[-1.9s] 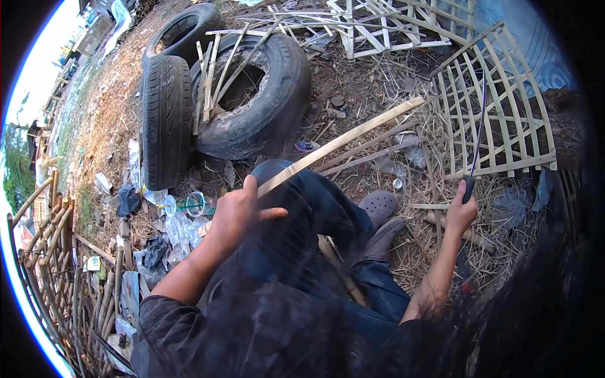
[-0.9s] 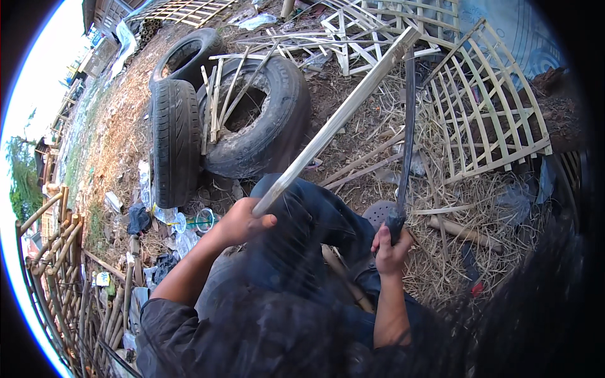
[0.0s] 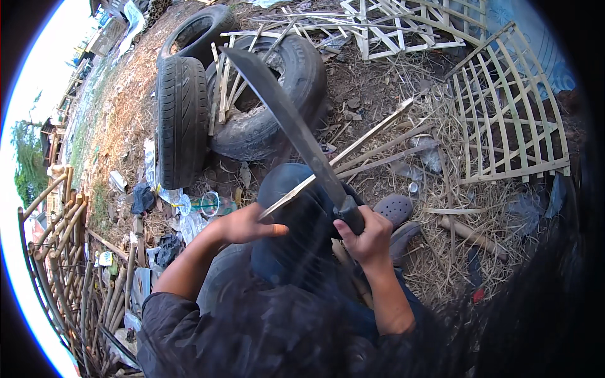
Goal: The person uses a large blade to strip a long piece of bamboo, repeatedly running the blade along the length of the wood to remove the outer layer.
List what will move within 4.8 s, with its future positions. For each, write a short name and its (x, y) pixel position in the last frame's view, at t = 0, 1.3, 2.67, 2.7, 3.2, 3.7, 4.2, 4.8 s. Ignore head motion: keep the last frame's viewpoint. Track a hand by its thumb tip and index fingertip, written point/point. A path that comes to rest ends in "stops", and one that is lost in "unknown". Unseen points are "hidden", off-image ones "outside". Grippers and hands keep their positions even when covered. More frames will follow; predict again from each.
machete with black handle: (301, 137) (408, 126) (420, 145) (421, 144) (495, 146) (275, 151) (315, 153) (398, 134)
long bamboo strip: (326, 167) (310, 167) (357, 175) (355, 175) (338, 156) (325, 182) (325, 188) (334, 177)
left hand: (286, 232)/(270, 230) (284, 225)/(260, 227) (305, 137)/(331, 106) (305, 135)/(332, 104) (278, 171)/(260, 154) (295, 218)/(267, 208) stops
right hand: (332, 221)/(354, 219) (398, 211)/(399, 217) (385, 253)/(397, 247) (385, 254)/(398, 248) (479, 231)/(485, 220) (314, 219)/(337, 217) (352, 209)/(375, 208) (400, 214)/(407, 215)

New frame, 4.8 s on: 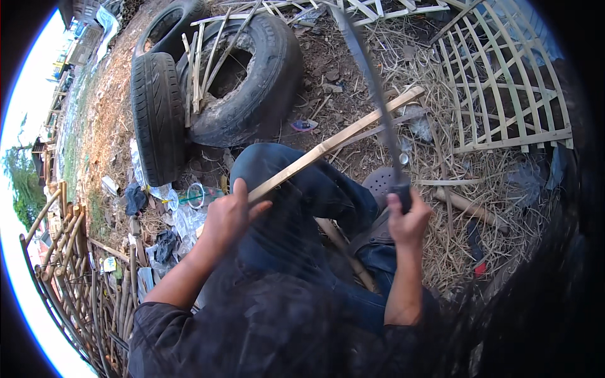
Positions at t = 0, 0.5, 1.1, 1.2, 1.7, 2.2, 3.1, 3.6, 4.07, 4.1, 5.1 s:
machete with black handle: (381, 104) (323, 133) (423, 104) (374, 102) (481, 137) (399, 112) (250, 158) (351, 113) (423, 97) (417, 94) (441, 240)
long bamboo strip: (312, 156) (312, 163) (323, 166) (321, 165) (316, 166) (300, 166) (299, 168) (297, 177) (317, 175) (317, 173) (315, 141)
left hand: (270, 205)/(242, 194) (273, 205)/(241, 192) (273, 210)/(243, 193) (274, 212)/(240, 191) (272, 215)/(243, 195) (244, 204)/(226, 206) (269, 216)/(247, 214) (266, 214)/(244, 214) (275, 225)/(245, 210) (275, 224)/(245, 210) (259, 206)/(229, 198)
right hand: (388, 192)/(397, 193) (369, 190)/(392, 184) (421, 175)/(431, 183) (393, 178)/(410, 179) (464, 199)/(465, 201) (402, 194)/(408, 199) (299, 216)/(330, 211) (385, 178)/(405, 183) (420, 172)/(429, 179) (418, 170)/(426, 178) (452, 282)/(463, 283)

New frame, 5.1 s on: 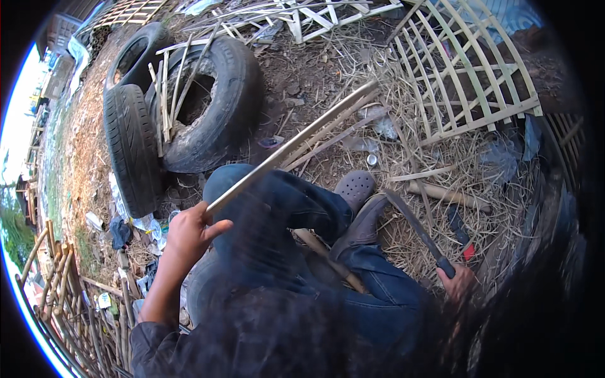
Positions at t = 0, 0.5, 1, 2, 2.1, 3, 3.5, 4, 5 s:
machete with black handle: (421, 232) (425, 283) (401, 254) (417, 284) (425, 268) (356, 128) (328, 100) (269, 141) (326, 151)
long bamboo strip: (276, 158) (279, 137) (308, 128) (342, 146) (330, 122) (267, 150) (273, 170) (277, 171) (295, 182)
left hand: (232, 225)/(204, 221) (215, 172)/(200, 184) (250, 151)/(240, 165) (297, 179)/(289, 183) (281, 168)/(271, 173) (197, 222)/(199, 242) (212, 231)/(209, 254) (219, 230)/(210, 252) (228, 236)/(214, 252)
right hand: (439, 270)/(451, 269) (431, 302)/(435, 306) (415, 295)/(418, 300) (421, 317)/(422, 323) (429, 306)/(431, 312) (365, 202)/(369, 202) (339, 198)/(354, 186) (327, 174)/(354, 157) (385, 173)/(407, 154)

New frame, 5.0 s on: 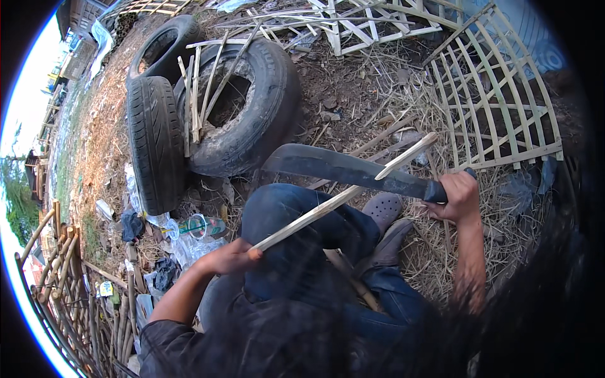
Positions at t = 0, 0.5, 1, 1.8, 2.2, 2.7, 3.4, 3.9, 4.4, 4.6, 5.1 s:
machete with black handle: (367, 175) (343, 150) (360, 157) (342, 155) (413, 113) (422, 109) (333, 178) (359, 187) (317, 154) (300, 150) (359, 159)
long bamboo strip: (333, 203) (328, 189) (330, 199) (323, 187) (317, 188) (312, 183) (319, 188) (327, 200) (307, 173) (302, 173) (324, 185)
left hand: (260, 252)/(243, 267) (257, 246)/(241, 265) (258, 249)/(242, 266) (254, 249)/(242, 264) (253, 247)/(241, 264) (246, 249)/(236, 262) (248, 247)/(236, 256) (251, 246)/(236, 262) (254, 247)/(238, 261) (257, 249)/(236, 259) (248, 243)/(236, 260)
right hand: (420, 203)/(442, 187) (399, 209)/(426, 200) (415, 195)/(442, 182) (402, 195)/(432, 186) (445, 173)/(463, 178) (415, 220)/(420, 217) (387, 198)/(414, 181) (418, 199)/(442, 177) (377, 207)/(408, 195) (364, 184)/(397, 172) (426, 184)/(452, 167)

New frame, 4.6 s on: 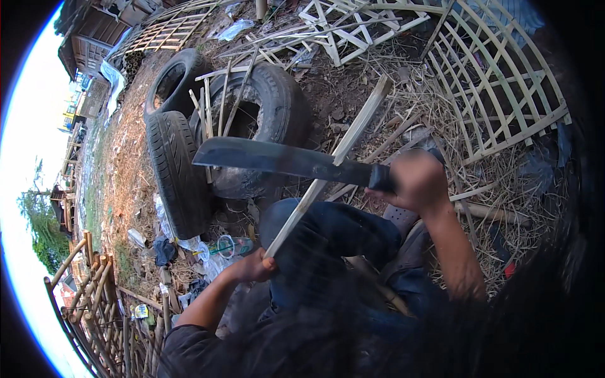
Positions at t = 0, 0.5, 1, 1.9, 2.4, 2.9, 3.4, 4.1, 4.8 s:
machete with black handle: (307, 164) (367, 165) (345, 146) (394, 179) (348, 141) (331, 163) (334, 156) (385, 111) (470, 86)
long bamboo strip: (317, 186) (339, 195) (335, 189) (354, 211) (345, 196) (330, 190) (328, 182) (333, 190) (323, 176)
left hand: (278, 261)/(261, 272) (269, 256)/(261, 273) (274, 255)/(262, 268) (275, 261)/(262, 271) (275, 254)/(260, 268) (269, 252)/(258, 268) (274, 247)/(261, 267) (276, 248)/(263, 264) (270, 249)/(269, 269)
right hand: (372, 189)/(404, 173) (436, 181)/(460, 159) (408, 199)/(433, 185) (454, 186)/(471, 168) (404, 198)/(431, 190) (392, 194)/(420, 182) (391, 190)/(419, 176) (434, 161)/(457, 155) (472, 173)/(469, 181)

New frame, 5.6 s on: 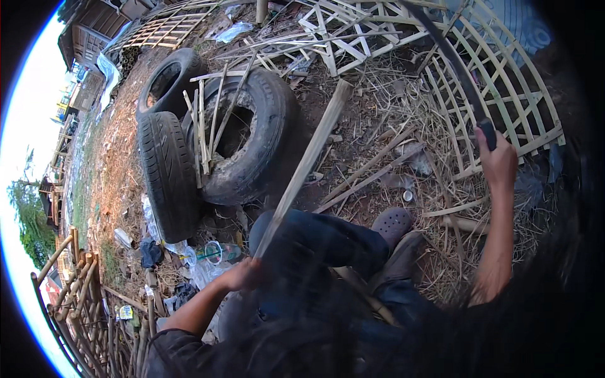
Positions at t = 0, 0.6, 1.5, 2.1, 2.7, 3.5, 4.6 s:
machete with black handle: (458, 66) (287, 162) (485, 122) (519, 105) (459, 268) (460, 256) (501, 237)
long bamboo strip: (296, 182) (314, 197) (319, 200) (309, 198) (345, 189) (371, 192) (263, 162)
left hand: (258, 260)/(253, 277) (263, 276)/(248, 278) (264, 268)/(251, 279) (254, 261)/(247, 272) (264, 268)/(239, 257) (344, 223)/(300, 199) (270, 181)/(340, 191)
right hand: (471, 142)/(481, 149) (359, 205)/(386, 189) (479, 221)/(483, 218) (517, 176)/(518, 181) (471, 305)/(483, 306) (471, 309)/(481, 307) (468, 297)/(473, 298)

